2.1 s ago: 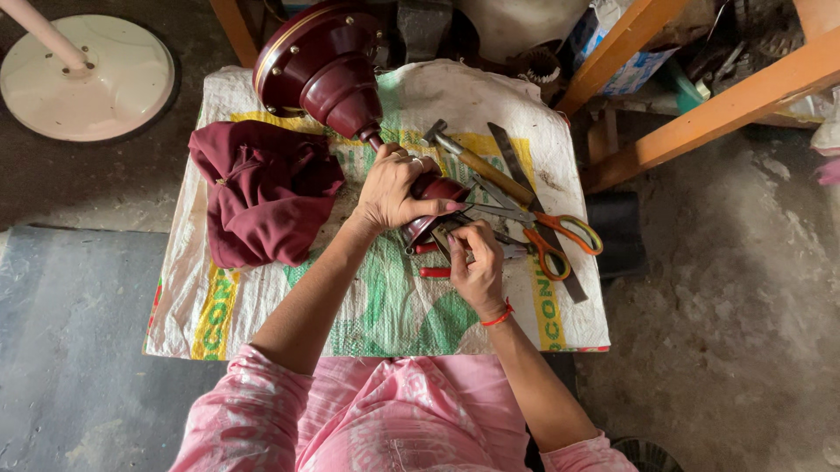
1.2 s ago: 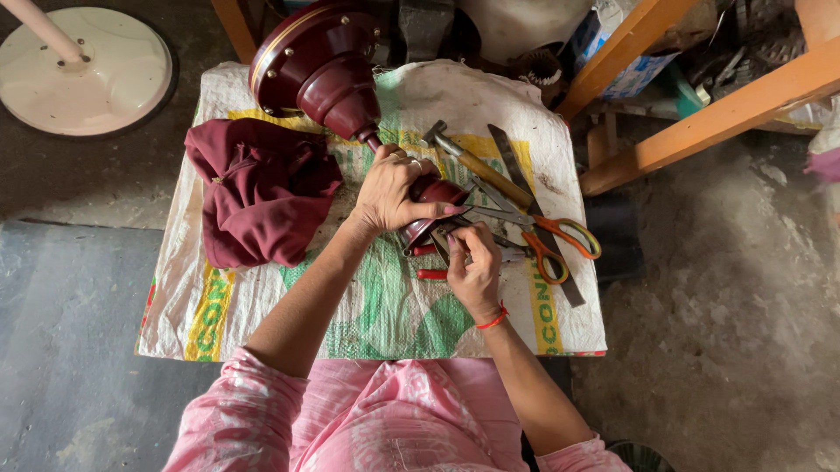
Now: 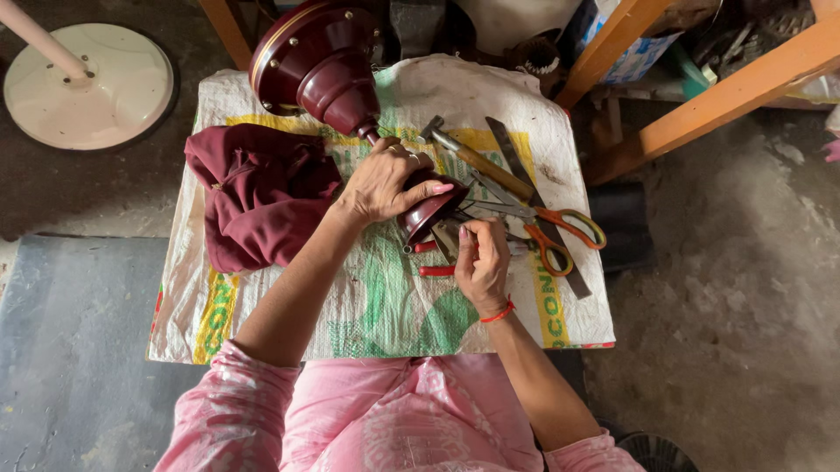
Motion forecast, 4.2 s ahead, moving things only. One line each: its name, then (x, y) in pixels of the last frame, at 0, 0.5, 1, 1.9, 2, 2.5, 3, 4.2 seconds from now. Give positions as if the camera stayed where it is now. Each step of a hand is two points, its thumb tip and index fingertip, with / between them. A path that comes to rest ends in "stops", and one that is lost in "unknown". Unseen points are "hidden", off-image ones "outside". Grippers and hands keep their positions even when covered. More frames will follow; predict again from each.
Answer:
maroon ceiling fan motor with rod and canopy: (346, 102) (341, 107) (316, 130) (320, 127) (321, 126) (322, 128) (316, 128) (338, 114)
wooden-handled hammer: (478, 160) (478, 160) (478, 160) (478, 160) (478, 160) (475, 160) (387, 150) hidden
left hand: (447, 191)/(427, 173) (445, 174)/(416, 178) (433, 187)/(406, 189) (422, 196)/(414, 184) (420, 195)/(413, 185) (421, 196)/(412, 186) (417, 199)/(409, 187) (430, 186)/(420, 179)
right hand: (464, 229)/(466, 229) (460, 225)/(465, 225) (463, 233)/(464, 228) (494, 221)/(488, 214) (498, 227)/(493, 218) (494, 175)/(499, 163) (403, 167)/(417, 158) (507, 198)/(502, 179)

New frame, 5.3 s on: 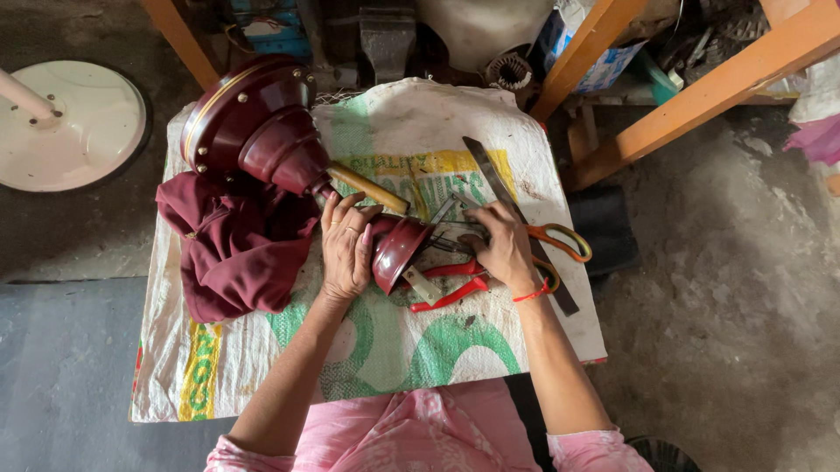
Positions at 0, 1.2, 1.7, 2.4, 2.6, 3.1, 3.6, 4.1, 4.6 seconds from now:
maroon ceiling fan motor with rod and canopy: (293, 160) (290, 166) (287, 167) (287, 165) (287, 166) (286, 166) (284, 169) stops
long metal spanner: (451, 245) (451, 245) (451, 245) (455, 246) (456, 248) (459, 250) (460, 249) (465, 193) (454, 198)
left hand: (370, 228)/(377, 207) (366, 232)/(373, 210) (365, 233)/(372, 210) (367, 234)/(375, 210) (366, 233)/(372, 210) (365, 233)/(373, 210) (369, 239)/(369, 216) stops
right hand: (469, 233)/(469, 218) (511, 196)/(513, 190) (474, 196)/(492, 162) (468, 245)/(464, 232) (460, 244)/(457, 238) (457, 246)/(451, 236) (468, 251)/(464, 243) (485, 219)/(493, 215) (485, 247)/(480, 240)

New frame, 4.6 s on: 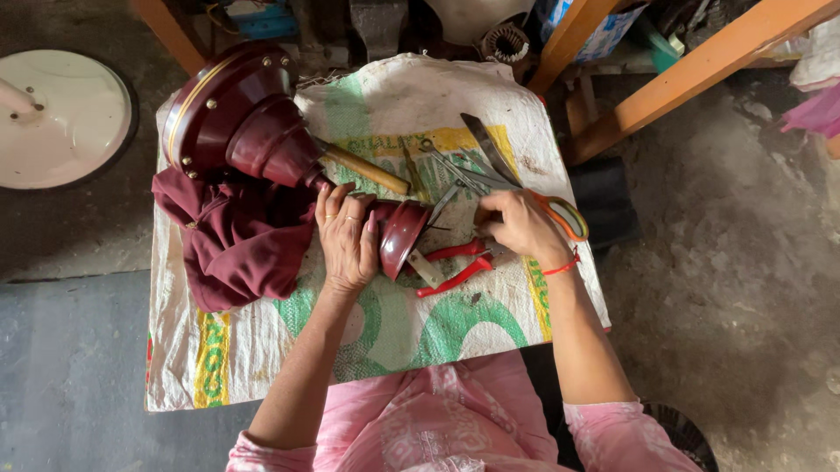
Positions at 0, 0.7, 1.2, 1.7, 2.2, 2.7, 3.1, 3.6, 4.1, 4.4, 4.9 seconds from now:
maroon ceiling fan motor with rod and canopy: (282, 151) (307, 130) (317, 120) (280, 146) (269, 166) stops
wooden-handled hammer: (356, 163) (356, 163) (356, 163) (356, 163) (343, 158) (335, 131) (329, 160) (331, 164) stops
small metal pin: hidden hidden hidden hidden hidden hidden hidden hidden (422, 210) (422, 210) (406, 201)
left hand: (374, 220)/(372, 196) (390, 206)/(388, 192) (394, 198)/(394, 186) (382, 209)/(372, 195) (379, 220)/(367, 207) (380, 220)/(367, 203) (384, 217)/(370, 199) (386, 202)/(377, 174) (415, 211)/(427, 215) (413, 216)/(415, 214) (404, 200)/(406, 210)
right hand: (487, 222)/(482, 215) (495, 236)/(495, 231) (482, 199)/(477, 192) (402, 198)/(401, 194) (378, 189)/(380, 182) (369, 163)/(337, 132) (347, 169)/(342, 158) (432, 174)/(429, 176) (431, 218)/(433, 209) (424, 214)/(421, 205) (478, 252)/(488, 250)

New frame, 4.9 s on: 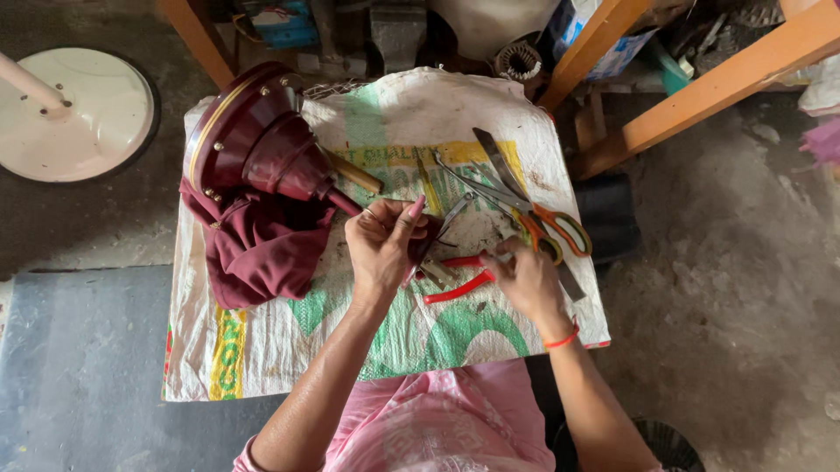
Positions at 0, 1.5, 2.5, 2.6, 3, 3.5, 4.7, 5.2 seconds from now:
red-handled pliers: (475, 273) (486, 248) (470, 246) stops
small metal pin: (419, 203) (408, 198) (429, 223) (429, 221) (437, 225) (430, 218) stops
left hand: (417, 203)/(418, 212) (406, 201)/(410, 213) (423, 215)/(430, 228) (424, 213)/(431, 230) (429, 219)/(437, 234) (423, 215)/(424, 232) (431, 215)/(431, 229) (431, 216)/(428, 236)
right hand: (487, 255)/(497, 253) (487, 275)/(501, 267) (472, 259)/(474, 245) (473, 260)/(473, 246) (473, 258)/(471, 230) (475, 257)/(480, 243) (470, 260)/(473, 237) (464, 257)/(469, 235)

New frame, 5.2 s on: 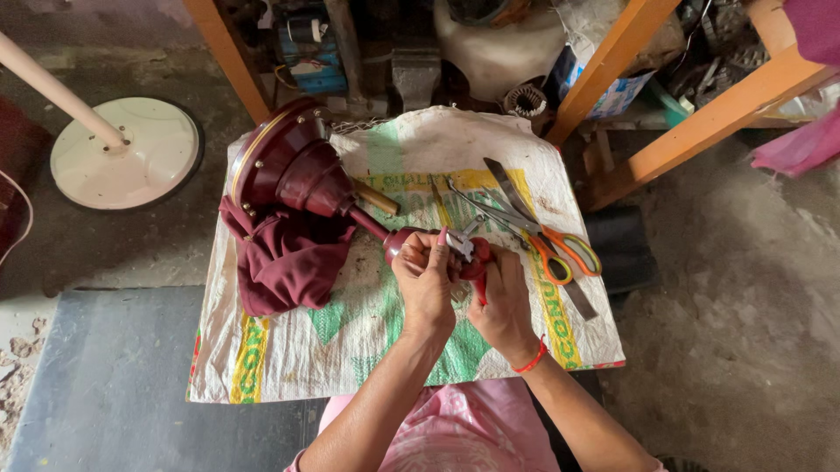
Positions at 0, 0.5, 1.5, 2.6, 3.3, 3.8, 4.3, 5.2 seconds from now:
red-handled pliers: (475, 260) (510, 234) (515, 246) stops
small metal pin: (444, 233) (407, 221) (460, 295) hidden hidden hidden hidden hidden
left hand: (443, 233)/(439, 252) (404, 222)/(410, 235) (457, 299)/(466, 307) (449, 300)/(439, 270) (448, 296)/(441, 269) (448, 298)/(438, 265) (448, 296)/(441, 274) (448, 298)/(439, 273)
right hand: (473, 273)/(477, 251) (509, 269)/(508, 243) (467, 300)/(470, 297) (460, 261)/(461, 256) stops

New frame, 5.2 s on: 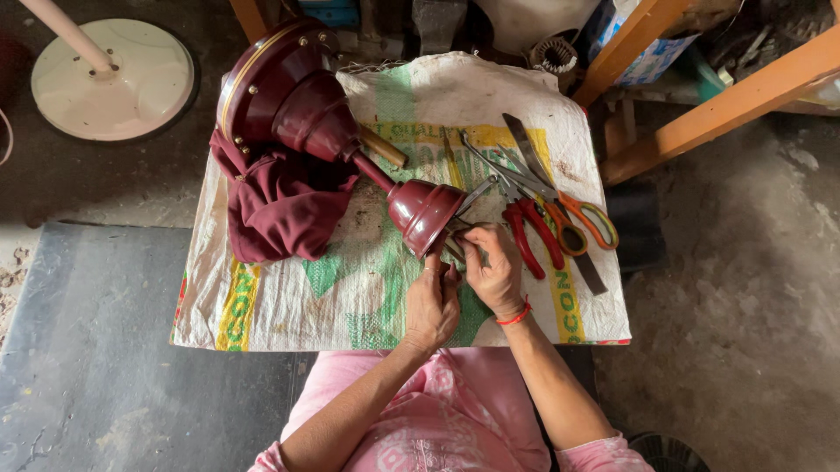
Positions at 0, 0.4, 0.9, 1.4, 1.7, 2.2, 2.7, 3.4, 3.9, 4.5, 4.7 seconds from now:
left hand: (450, 271)/(443, 244) (450, 270)/(441, 239) (450, 269)/(442, 242) (449, 271)/(441, 239) (449, 272)/(444, 241) (448, 271)/(441, 235) (450, 262)/(444, 248) (451, 262)/(445, 250) (448, 250)/(447, 267) (443, 255)/(444, 257) (441, 256)/(446, 265)
right hand: (465, 239)/(468, 232) (463, 237)/(471, 229) (462, 237)/(467, 228) (459, 238)/(461, 227) (454, 241)/(450, 224) (457, 243)/(453, 231) (462, 241)/(456, 230) (455, 241)/(457, 238) (464, 247)/(469, 242) (505, 248)/(527, 221) (505, 245)/(531, 223)

